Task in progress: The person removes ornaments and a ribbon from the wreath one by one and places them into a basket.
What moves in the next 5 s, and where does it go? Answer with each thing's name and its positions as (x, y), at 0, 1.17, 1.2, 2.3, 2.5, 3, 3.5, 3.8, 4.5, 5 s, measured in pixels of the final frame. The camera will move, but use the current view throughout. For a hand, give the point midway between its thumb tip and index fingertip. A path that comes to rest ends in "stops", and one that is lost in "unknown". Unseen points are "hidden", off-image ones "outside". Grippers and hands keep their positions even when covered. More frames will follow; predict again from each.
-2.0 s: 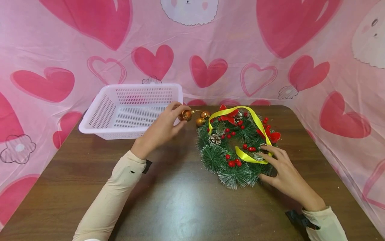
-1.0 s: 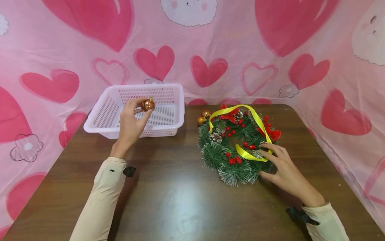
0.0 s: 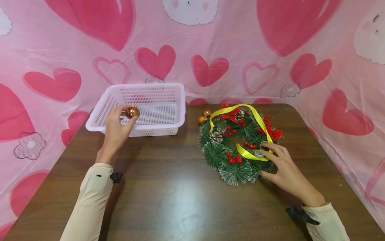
shiny copper ball ornament: (133, 112) (132, 116) (132, 117) (141, 112) stops
left hand: (131, 112) (126, 117) (126, 117) (165, 115) (175, 114) (202, 115) (208, 119) (208, 119) (205, 121) (203, 124)

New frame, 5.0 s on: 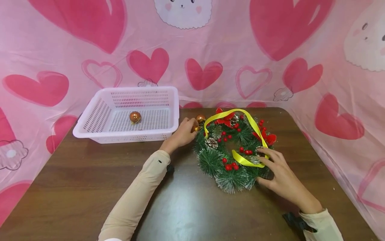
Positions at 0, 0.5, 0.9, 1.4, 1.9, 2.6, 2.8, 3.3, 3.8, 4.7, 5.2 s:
small gold ball ornament: (197, 129) (196, 129) (195, 129) (196, 125) (198, 122) (200, 118) (200, 121) (197, 124) (195, 122) (192, 116) (184, 108)
left hand: (198, 129) (198, 130) (198, 130) (200, 125) (201, 121) (203, 117) (203, 120) (199, 124) (197, 123) (194, 116) (185, 107)

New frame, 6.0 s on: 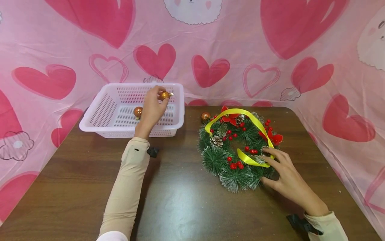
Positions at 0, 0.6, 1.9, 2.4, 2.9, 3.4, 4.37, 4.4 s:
small gold ball ornament: (164, 96) (155, 98) (164, 109) stops
left hand: (166, 93) (155, 95) (156, 97) (179, 97) (212, 117) (208, 120) (204, 129) (204, 129)

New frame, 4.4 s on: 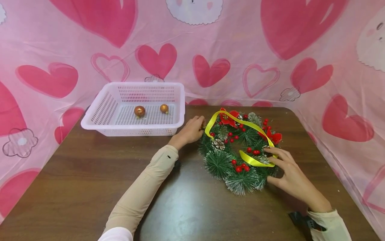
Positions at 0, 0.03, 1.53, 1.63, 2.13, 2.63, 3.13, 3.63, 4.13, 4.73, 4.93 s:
shiny copper ball ornament: hidden hidden (202, 119) (202, 119) (203, 120) (204, 120) (205, 118) (209, 121) (207, 119) (196, 107) (196, 106)
left hand: (204, 128) (204, 128) (204, 121) (204, 121) (206, 121) (209, 121) (209, 119) (214, 122) (212, 120) (202, 108) (202, 106)

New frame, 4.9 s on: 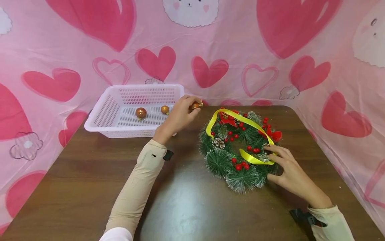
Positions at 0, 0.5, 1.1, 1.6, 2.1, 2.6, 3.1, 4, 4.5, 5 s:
shiny copper ball ornament: (195, 106) (185, 109) (160, 111) (147, 116) (148, 118) (165, 119) stops
left hand: (201, 106) (190, 107) (164, 109) (150, 114) (150, 116) (150, 117) (169, 119) (215, 130) (215, 132) (210, 127)
right hand: (267, 169) (267, 169) (267, 168) (267, 168) (266, 168) (266, 169) (270, 162) (273, 158) (277, 155) (280, 152)

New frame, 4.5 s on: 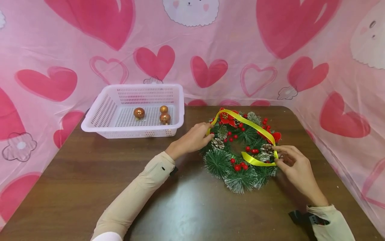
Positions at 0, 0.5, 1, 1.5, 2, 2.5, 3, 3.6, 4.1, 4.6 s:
yellow satin ribbon: (250, 123) (251, 123) (256, 127) (262, 128) (267, 122) (260, 98) (254, 96) (226, 83) (193, 82) (163, 91)
left hand: (215, 132) (210, 128) (208, 122) (209, 116) (205, 115) (191, 110) (174, 108) (147, 104) (122, 106) (108, 108)
right hand: (276, 155) (280, 152) (291, 147) (300, 144) (306, 134) (308, 120) (302, 103) (269, 90) (229, 81) (189, 78)

